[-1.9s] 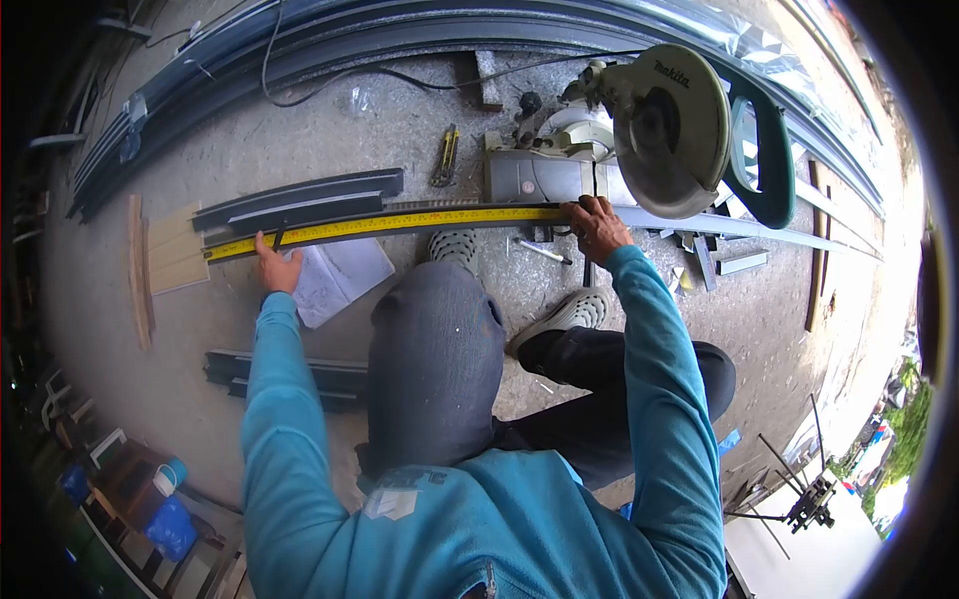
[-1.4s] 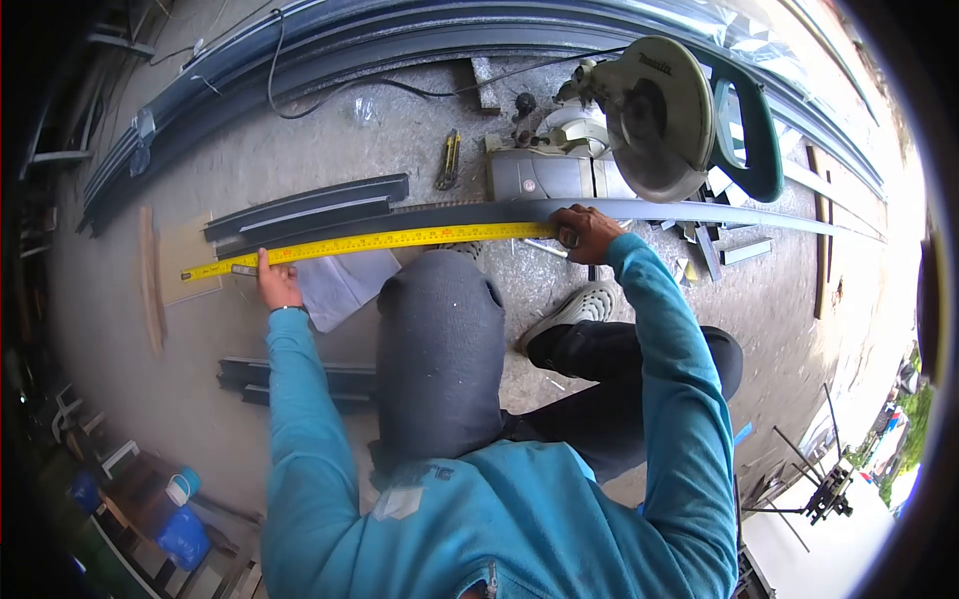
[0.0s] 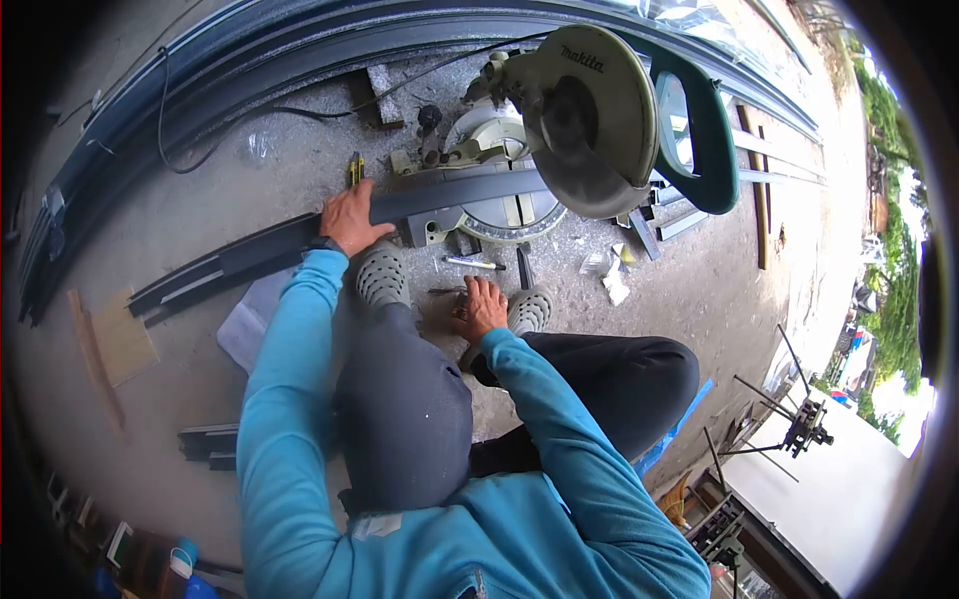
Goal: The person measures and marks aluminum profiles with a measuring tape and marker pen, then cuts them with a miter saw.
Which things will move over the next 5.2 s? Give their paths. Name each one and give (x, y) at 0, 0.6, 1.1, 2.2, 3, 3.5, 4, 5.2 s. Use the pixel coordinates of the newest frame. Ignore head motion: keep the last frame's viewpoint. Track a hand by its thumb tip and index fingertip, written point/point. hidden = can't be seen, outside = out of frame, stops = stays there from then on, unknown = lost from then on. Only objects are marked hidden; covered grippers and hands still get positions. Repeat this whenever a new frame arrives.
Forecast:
Makita miter saw: (602, 126) (602, 126) (602, 126) (602, 126) (602, 126) (602, 126) (582, 161) (576, 170)
long gray aluminum profile: (517, 183) (514, 174) (702, 170) (712, 162) (717, 166) (514, 173) (692, 163) (681, 163)
left hand: (388, 224)/(368, 179) (415, 209)/(392, 162) (421, 218)/(395, 158) (425, 204)/(402, 150) (428, 205)/(403, 159) (425, 183)/(403, 162) stops
right hand: (454, 320)/(471, 275) (568, 240)/(589, 241) (619, 199)/(611, 200) (623, 173)/(613, 175) (582, 183)/(580, 182) (775, 76)/(762, 69) (693, 188)/(641, 184) (673, 214)/(628, 211)

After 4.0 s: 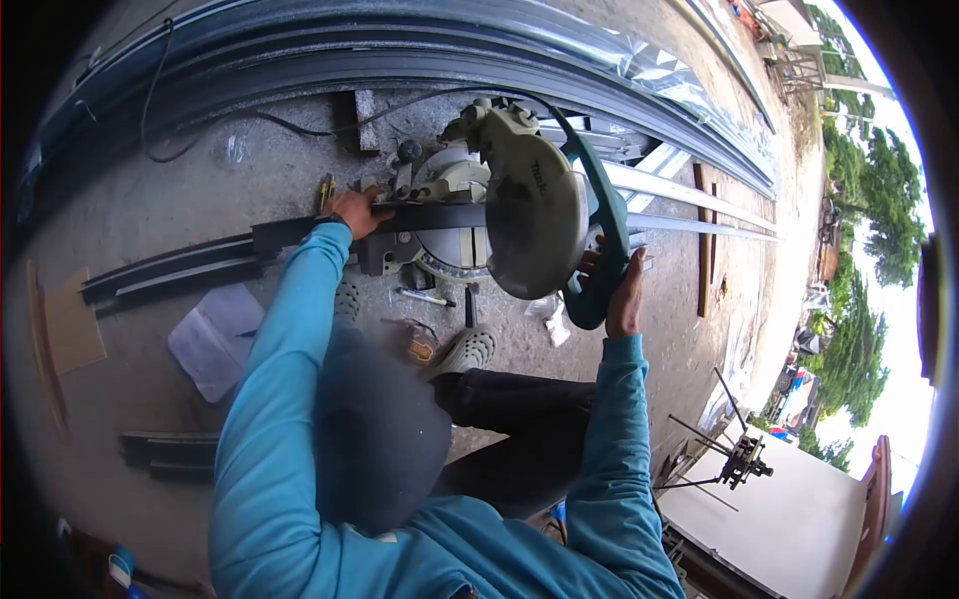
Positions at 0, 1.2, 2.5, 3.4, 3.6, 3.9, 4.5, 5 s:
long gray aluminum profile: (644, 222) (641, 221) (653, 225) (694, 258) stops
right hand: (645, 249)/(597, 240) (623, 270)/(581, 264) (622, 272)/(576, 266) (609, 280)/(572, 280) (608, 281)/(573, 279) (607, 281)/(574, 281) (594, 281)/(567, 281) (588, 284)/(563, 284)

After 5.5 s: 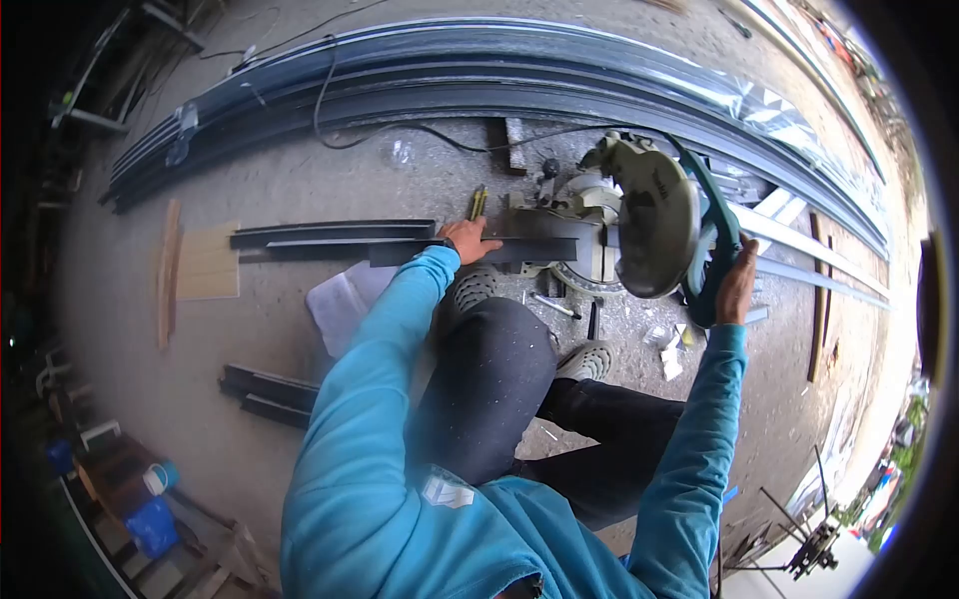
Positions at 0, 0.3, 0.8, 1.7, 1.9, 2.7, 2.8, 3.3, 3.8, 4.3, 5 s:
Makita miter saw: (664, 222) (676, 195) stops
short gray aluminum profile: (487, 250) (402, 303) (355, 258) (541, 185) (515, 194) (427, 366) (436, 344) (422, 380) (391, 387) (327, 458) (435, 438)
short gray aluminum profile with white label: (337, 247) (337, 247) (337, 247) (329, 256) (294, 256) (392, 348) (363, 361) (421, 334) (270, 452) (350, 480) (447, 375)
left hand: (500, 245)/(479, 227) (418, 322)/(391, 289) (358, 284)/(344, 244) (345, 253)/(343, 253) (304, 299)/(307, 292) (359, 390)/(356, 343) (331, 406)/(326, 358) (311, 427)/(304, 393) (216, 468)/(258, 485) (367, 474)/(392, 467) (412, 420)/(403, 388)
right hand: (754, 242)/(729, 233) (789, 192)/(808, 177) (545, 282)/(566, 238) (540, 194)/(535, 175) (554, 168)/(516, 148) (536, 307)/(454, 255) (556, 290)/(485, 234) (550, 286)/(463, 254) (431, 340)/(357, 319) (399, 546)/(323, 321) (596, 368)/(451, 306)

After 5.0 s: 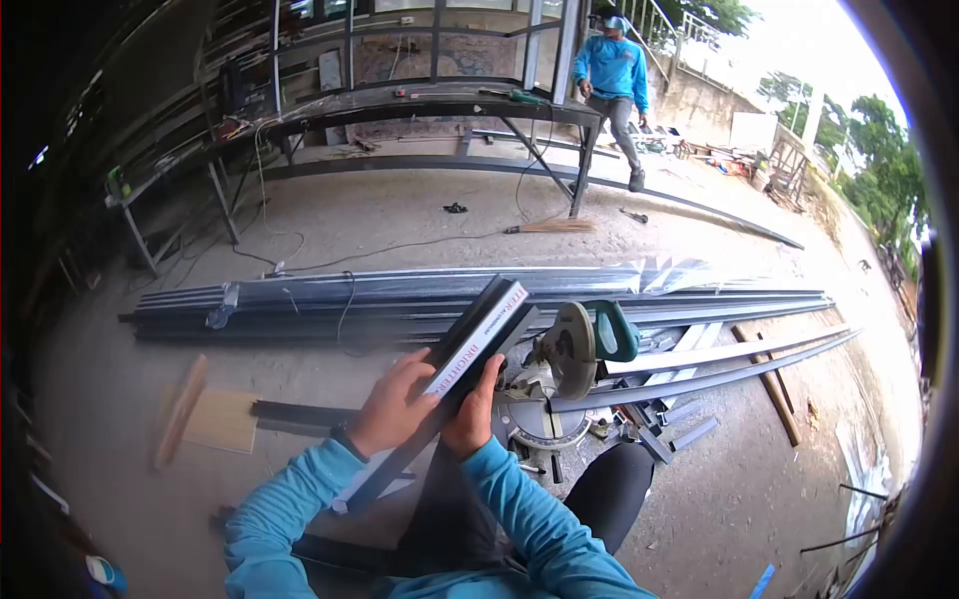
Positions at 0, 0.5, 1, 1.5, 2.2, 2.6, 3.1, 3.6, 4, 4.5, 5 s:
short gray aluminum profile: (442, 415) (503, 386) (528, 430) (533, 459) (530, 462) (530, 461) (537, 460) (537, 462) (528, 462) (521, 463) (528, 462)
short gray aluminum profile with white label: (447, 382) (509, 365) (528, 418) (531, 450) (529, 453) (530, 452) (536, 451) (536, 452) (523, 452) (516, 453) (525, 452)
left hand: (432, 398)/(431, 373) (480, 413)/(481, 379) (497, 456)/(499, 413) (503, 473)/(512, 431) (505, 470)/(513, 431) (505, 469)/(512, 432) (510, 469)/(517, 433) (509, 469)/(516, 433) (502, 474)/(506, 436) (497, 477)/(497, 438) (508, 473)/(512, 435)
right hand: (503, 357)/(448, 345) (538, 368)/(492, 362) (659, 417)/(650, 402) (558, 438)/(569, 417) (552, 437)/(565, 436) (668, 478)/(667, 477) (571, 546)/(561, 552) (569, 545)/(559, 551) (570, 535)/(560, 541) (647, 500)/(642, 504) (836, 506)/(866, 424)

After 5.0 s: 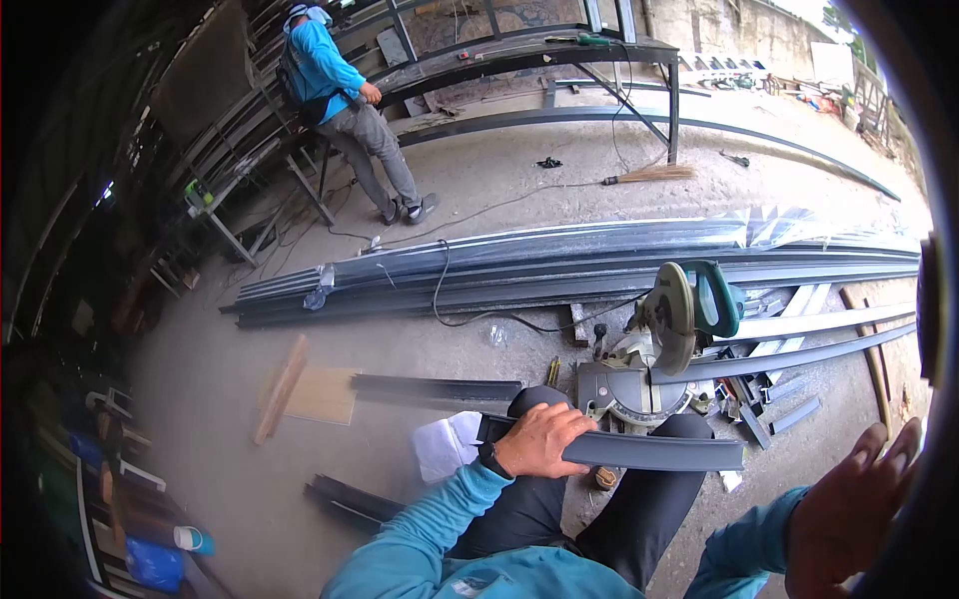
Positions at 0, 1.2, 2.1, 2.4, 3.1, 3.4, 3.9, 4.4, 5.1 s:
long gray aluminum profile: (787, 359) (787, 359) (787, 359) (787, 359) (787, 359) (633, 340) (707, 357) (691, 341) (826, 403)
short gray aluminum profile: (611, 451) (614, 447) (591, 448) (594, 466) (594, 466) (594, 466) (594, 466) (594, 466) (641, 497)
short gray aluminum profile with white label: (611, 437) (615, 435) (591, 433) (579, 440) (579, 440) (579, 440) (579, 440) (579, 440) (602, 460)
small silver metal piece: hidden hidden hidden hidden hidden hidden (553, 410) (559, 377) hidden
left hand: (582, 466)/(592, 424) (581, 468)/(589, 428) (554, 460)/(551, 405) (473, 368)/(472, 354) (542, 407)/(539, 402) (535, 412)/(536, 407) (554, 411)/(553, 408) (550, 383)/(553, 380) (523, 372)/(526, 374)

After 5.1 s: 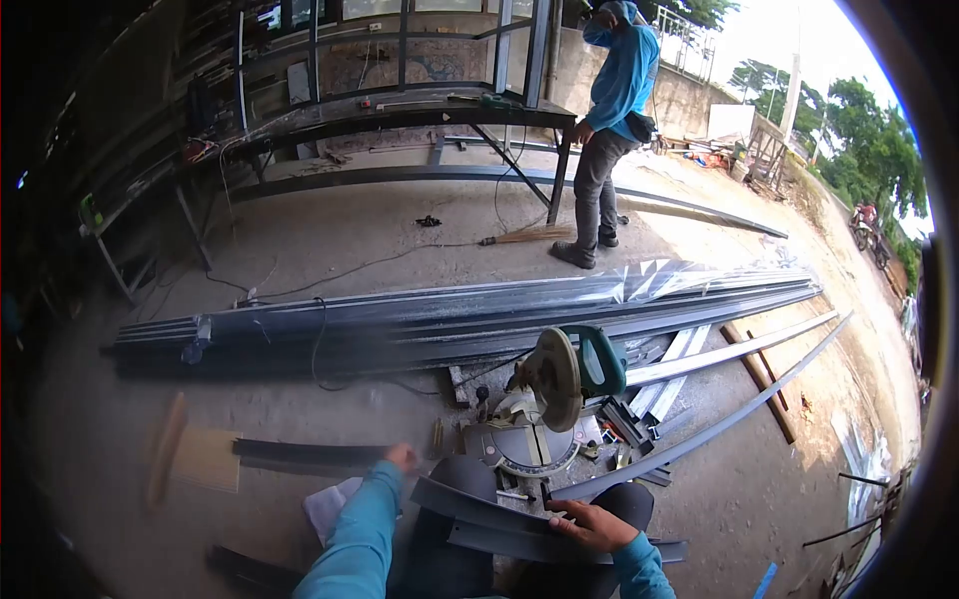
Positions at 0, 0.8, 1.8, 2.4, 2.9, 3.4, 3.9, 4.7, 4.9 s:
short gray aluminum profile: (557, 547) (555, 549) (555, 557) (553, 550) (523, 532) (514, 529) (531, 532) (555, 540) (657, 481)
short gray aluminum profile with white label: (509, 520) (505, 521) (516, 533) (516, 533) (486, 519) (468, 511) (497, 517) (508, 518) (653, 434)
left hand: (408, 437)/(412, 438) (424, 426)/(427, 414) (471, 514)/(466, 495) (477, 552)/(493, 511) (482, 544)/(497, 503) (393, 492)/(382, 463) (399, 503)/(393, 503) (397, 443)/(398, 425) (388, 435)/(395, 427)
right hand: (552, 522)/(551, 505) (544, 523)/(547, 504) (542, 577)/(551, 525) (550, 565)/(550, 527) (542, 554)/(541, 516) (537, 553)/(541, 515) (578, 502)/(602, 467) (547, 548)/(554, 512) (633, 520)/(661, 499)

